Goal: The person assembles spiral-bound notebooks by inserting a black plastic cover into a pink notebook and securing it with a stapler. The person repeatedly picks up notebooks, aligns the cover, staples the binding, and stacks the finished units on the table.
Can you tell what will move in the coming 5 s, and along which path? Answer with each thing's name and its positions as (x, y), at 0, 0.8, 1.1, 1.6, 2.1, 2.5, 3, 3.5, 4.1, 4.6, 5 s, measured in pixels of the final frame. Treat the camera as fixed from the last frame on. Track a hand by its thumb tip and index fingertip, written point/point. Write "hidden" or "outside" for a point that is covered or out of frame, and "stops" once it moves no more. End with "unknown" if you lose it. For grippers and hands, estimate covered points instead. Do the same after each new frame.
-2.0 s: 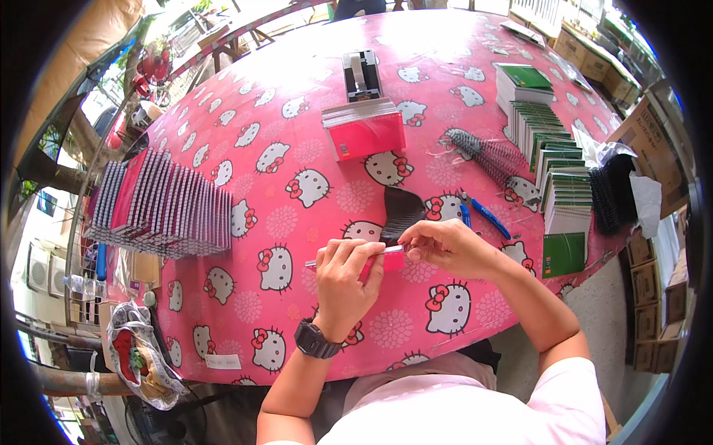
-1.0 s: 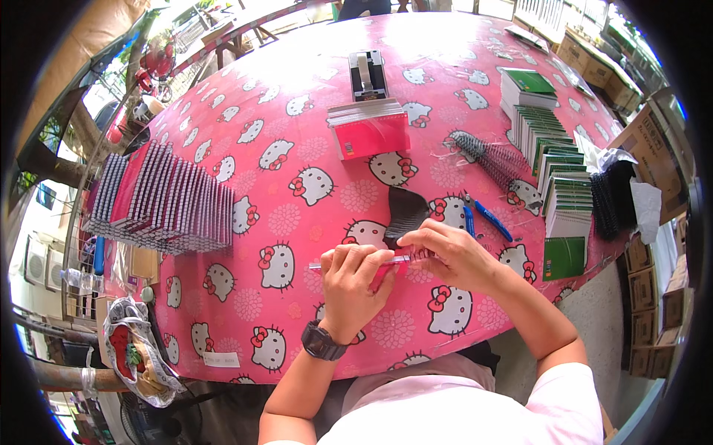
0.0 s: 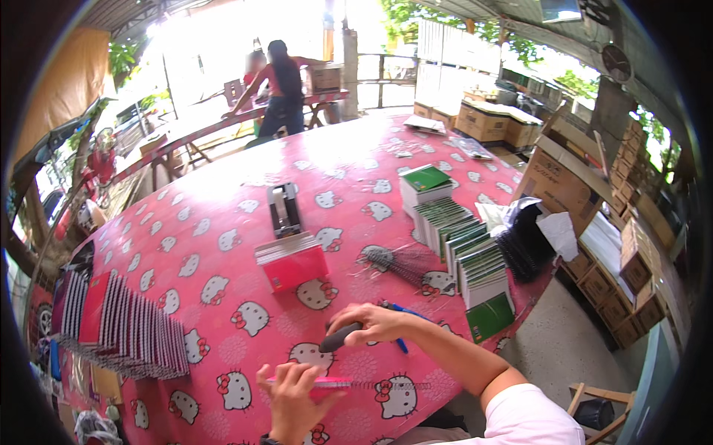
black rubber pad: (340, 336) (334, 370) (324, 374) (310, 372) (315, 332) (323, 326) stops
pink notebook: (313, 388) (304, 386) (294, 383) (294, 383) (318, 385) (304, 389) (305, 389) (309, 406) (309, 394) (312, 393) (82, 290)
black spiral coil: (385, 385) (364, 375) (357, 377) (341, 381) (326, 371) (298, 375) (296, 373) hidden hidden hidden hidden
left hand: (339, 385)/(325, 374) (324, 387)/(298, 351) (298, 382)/(271, 357) (282, 381)/(273, 367) (278, 376)/(274, 360) (277, 381)/(272, 372) (282, 378)/(278, 365) (280, 390)/(273, 382) (299, 373)/(290, 369) (298, 367)/(288, 363) (65, 314)/(59, 309)
right hand: (349, 346)/(331, 336) (335, 377)/(325, 365) (330, 381)/(315, 367) (312, 376)/(305, 359) (306, 356)/(301, 319) (294, 380)/(288, 368) (293, 381)/(289, 369) (281, 396)/(284, 377) (302, 373)/(298, 367) (300, 371)/(298, 360) (345, 325)/(344, 287)

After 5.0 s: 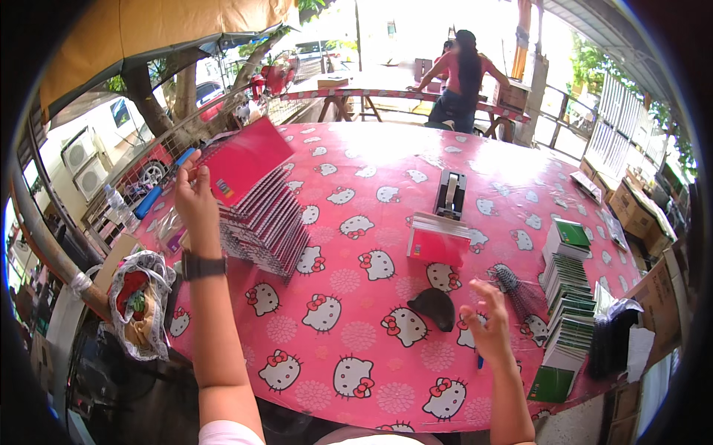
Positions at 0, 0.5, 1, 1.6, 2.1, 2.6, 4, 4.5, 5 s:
black rubber pad: (433, 307) (453, 294) (459, 295) stops
pink notebook: (245, 160) (249, 173) (241, 180) stops
pink notebook: hidden hidden hidden (442, 249) (428, 318) (391, 320) (408, 318) (393, 300) (405, 305)
black spiral coil: hidden hidden hidden hidden hidden hidden (525, 285) (494, 294) (449, 305)
left hand: (212, 169)/(205, 163) (262, 192)/(256, 172) (278, 189)/(273, 163) (430, 237)/(436, 230) (415, 311)/(425, 305) (386, 327)/(383, 301) (409, 317)/(415, 309) (401, 301)/(401, 293) (411, 305)/(409, 299)
right hand: (457, 313)/(472, 283) (451, 325)/(461, 306) (463, 312)/(476, 293) (472, 312)/(476, 303) (430, 323)/(437, 308) (422, 310)/(423, 306) (533, 283)/(536, 269) (485, 290)/(481, 269) (438, 309)/(436, 298)

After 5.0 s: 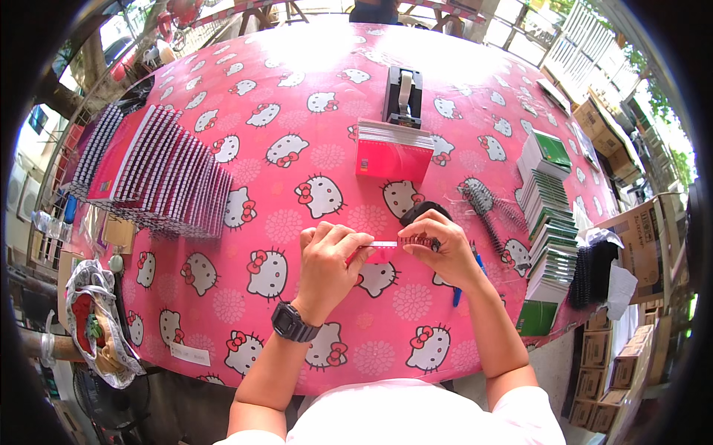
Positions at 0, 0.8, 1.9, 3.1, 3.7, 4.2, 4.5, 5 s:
black rubber pad: (427, 212) (427, 212) (413, 233) (400, 249) (398, 244) (398, 244) (380, 253) (379, 249)
pink notebook: (365, 248) (366, 252) (350, 263) (353, 261) (358, 260) (365, 257) (365, 264) (369, 280)
black spiral coil: (421, 241) (415, 250) hidden (411, 276) (397, 271) (397, 267) (401, 279) (394, 282)
left hand: (373, 248)/(368, 241) (376, 254)/(373, 238) (393, 271)/(382, 260) (368, 267)/(359, 250) (350, 254)/(343, 227) (355, 254)/(350, 238) (338, 246)/(340, 227) (341, 247)/(345, 226)
right hand: (408, 247)/(403, 234) (408, 253)/(396, 224) (413, 263)/(409, 212) (403, 256)/(387, 242) (413, 258)/(389, 242) (396, 264)/(387, 240) (383, 265)/(376, 243) (380, 268)/(378, 236)

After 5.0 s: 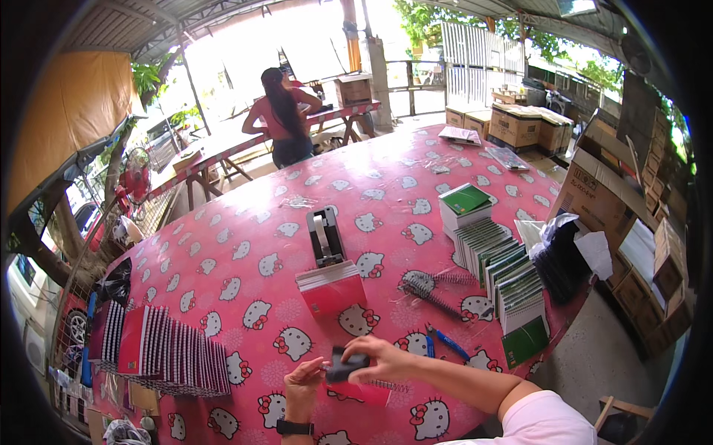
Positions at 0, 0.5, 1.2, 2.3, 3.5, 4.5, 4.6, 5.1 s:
black rubber pad: (346, 366) (374, 341) stops
pink notebook: (358, 390) (370, 389) (375, 390) (285, 341) (274, 370) (131, 331) (130, 328) (133, 336)
pink notebook: hidden hidden hidden hidden hidden hidden (334, 292) (328, 317)
black spiral coil: (379, 384) (363, 368) hidden hidden (293, 350) hidden hidden hidden
left hand: (324, 374)/(320, 358) (346, 373)/(344, 363) (361, 366)/(355, 360) (225, 400)/(223, 399) (284, 394)/(275, 374) (150, 349)/(138, 337) (145, 351)/(133, 339) (310, 358)/(297, 331)
right hand: (354, 379)/(346, 356) (355, 375)/(349, 359) (363, 362)/(365, 360) (305, 358)/(284, 326) (307, 384)/(298, 371) (366, 312)/(357, 304) (357, 285)/(352, 276) (343, 312)/(339, 308)

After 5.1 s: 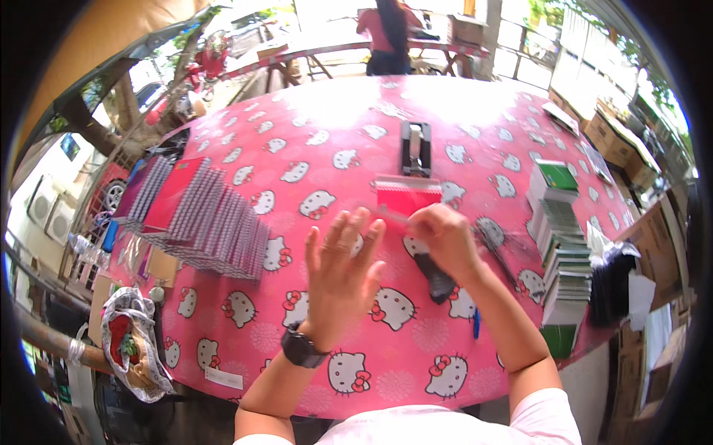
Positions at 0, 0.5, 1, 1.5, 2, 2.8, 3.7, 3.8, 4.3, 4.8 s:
black rubber pad: (436, 278) (436, 278) (436, 278) (436, 278) (436, 278) (421, 294) (410, 286) (411, 275) (405, 272) (396, 276)
pink notebook: (401, 224) (376, 299) (379, 295) (381, 294) (377, 302) (379, 308) (379, 292) (384, 295) (395, 298) (400, 297)
black spiral coil: hidden (500, 243) (474, 264) (435, 292) (432, 302) (437, 316) (438, 306) (422, 301) stops
left hand: (372, 260)/(375, 224) (380, 301)/(391, 290) (396, 297)/(398, 284) (400, 296)/(397, 288) (418, 307)/(413, 294) (395, 309)/(387, 302) (385, 298)/(366, 274) (385, 298)/(366, 281) (384, 297)/(365, 283) (381, 293)/(365, 279)
right hand: (417, 225)/(416, 219) (491, 244)/(500, 235) (447, 280)/(438, 260) (424, 301)/(419, 289) (431, 293)/(422, 266) (442, 307)/(424, 294) (436, 292)/(416, 280) (429, 290)/(415, 279) (418, 285)/(406, 270) (412, 284)/(396, 272)

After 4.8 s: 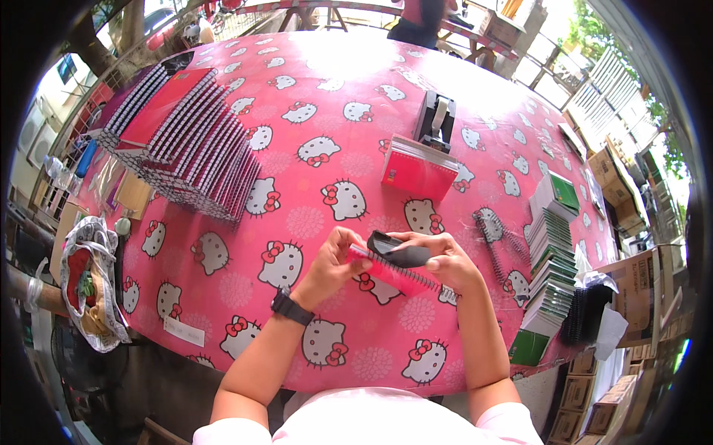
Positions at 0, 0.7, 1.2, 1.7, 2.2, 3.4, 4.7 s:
black rubber pad: (399, 250) (415, 227) stops
pink notebook: (391, 273) (391, 272) (396, 294) (397, 291) (396, 294) (160, 102) (162, 100)
pink notebook: hidden hidden hidden hidden hidden (418, 174) (388, 282)
black spiral coil: (412, 276) (395, 255) (408, 289) (417, 279) (420, 283) hidden hidden
left hand: (371, 265)/(358, 246) (376, 262)/(375, 243) (388, 286)/(393, 271) (387, 277)/(389, 264) (389, 275)/(389, 266) (131, 120)/(115, 120) (383, 285)/(401, 269)
right hand: (412, 262)/(395, 245) (393, 270)/(393, 246) (376, 331)/(399, 248) (397, 279)/(406, 259) (397, 277)/(407, 258) (446, 227)/(455, 207) (422, 260)/(422, 256)

